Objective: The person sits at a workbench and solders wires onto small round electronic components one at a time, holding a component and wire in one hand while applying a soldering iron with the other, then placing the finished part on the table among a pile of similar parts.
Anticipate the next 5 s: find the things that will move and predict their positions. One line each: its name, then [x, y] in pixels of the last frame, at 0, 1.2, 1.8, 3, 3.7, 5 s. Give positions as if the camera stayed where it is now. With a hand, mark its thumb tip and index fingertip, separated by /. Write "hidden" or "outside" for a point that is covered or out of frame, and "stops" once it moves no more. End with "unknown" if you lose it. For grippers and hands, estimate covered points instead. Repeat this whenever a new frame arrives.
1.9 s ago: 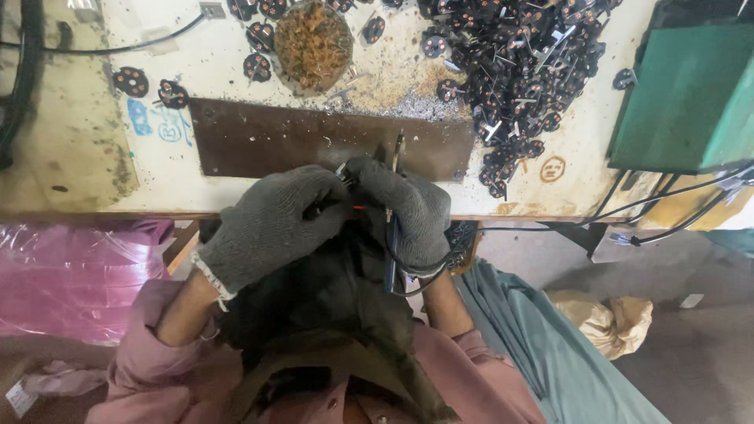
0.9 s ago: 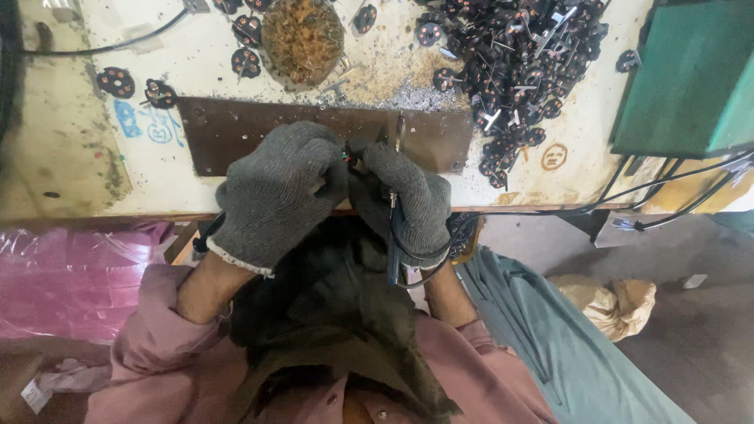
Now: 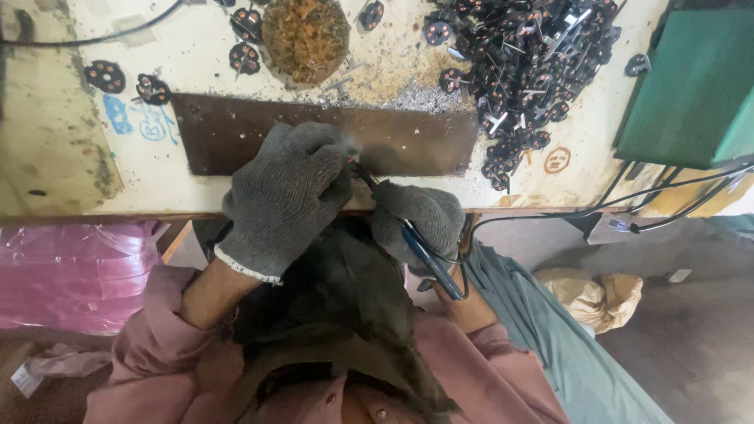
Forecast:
blue-handled soldering iron: [409, 230] [410, 223] [461, 216] [398, 201] [454, 204] [387, 192]
black cable with red, green and white wires: [349, 163] [350, 159] [337, 160] [302, 158] [342, 156] [324, 167]
small round black component: [355, 158] [354, 156] [344, 158] [309, 158] [353, 155] [354, 158]
left hand: [342, 175]/[343, 162] [343, 174]/[340, 158] [330, 171]/[328, 159] [297, 169]/[294, 170] [333, 162]/[334, 161] [311, 191]/[303, 175]
right hand: [386, 223]/[384, 200] [387, 212]/[390, 198] [438, 207]/[433, 210] [380, 167]/[387, 137] [419, 161]/[431, 143] [368, 171]/[380, 151]

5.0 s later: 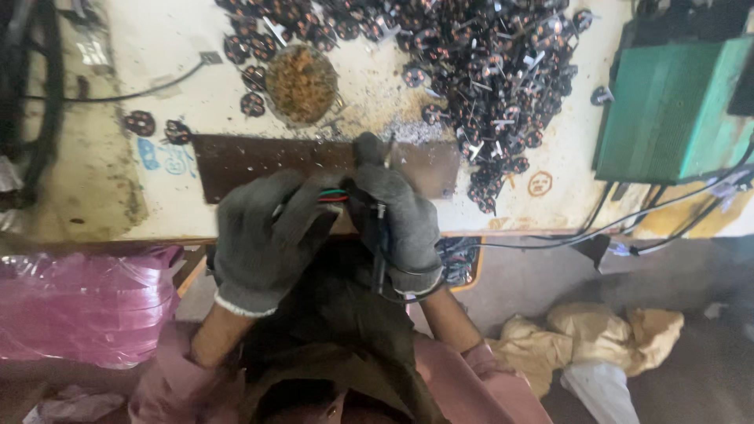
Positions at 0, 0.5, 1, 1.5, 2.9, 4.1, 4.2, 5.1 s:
blue-handled soldering iron: [382, 218] [428, 237] [424, 212] [463, 286] [446, 233] [409, 241] [405, 241] [412, 246]
black cable with red, green and white wires: [324, 197] [331, 202] [337, 207] [344, 213] hidden [342, 229] [345, 232] [349, 241]
small round black component: [349, 187] [360, 176] [371, 164] stops
left hand: [313, 219]/[305, 204] [386, 104]/[395, 12] [202, 199]/[202, 178] [325, 229]/[330, 220] [177, 275]/[159, 245] [324, 242]/[326, 229] [325, 246]/[327, 230] [334, 253]/[337, 240]
right hand: [365, 200]/[374, 181] [404, 173]/[412, 166] [426, 177]/[425, 159] [427, 228]/[416, 223] [414, 190]/[435, 176] [378, 232]/[386, 210] [364, 241]/[368, 220] [353, 248]/[355, 231]

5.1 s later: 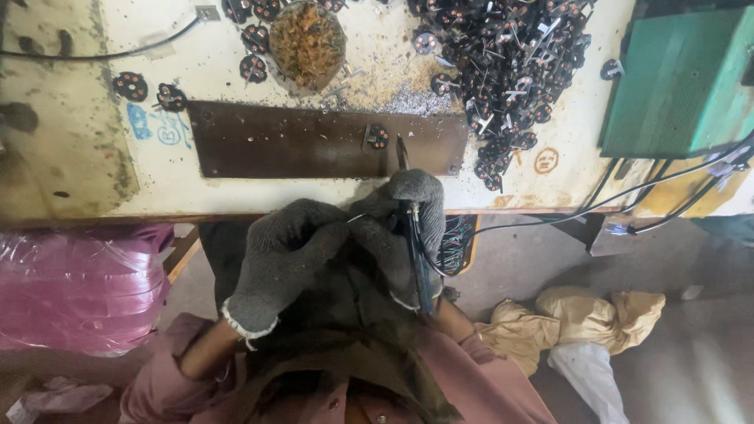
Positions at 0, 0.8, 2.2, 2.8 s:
blue-handled soldering iron: [415, 226] [401, 195] [407, 227] [408, 224]
black cable with red, green and white wires: [351, 220] [307, 171] [346, 164] [351, 163]
small round black component: [377, 137] [357, 155] stops
left hand: [336, 232]/[339, 219] [305, 175]/[304, 165] [344, 179]/[336, 161] [346, 174]/[341, 160]
right hand: [355, 229]/[357, 211] [357, 167]/[374, 144] [383, 220]/[382, 199] [382, 213]/[384, 195]

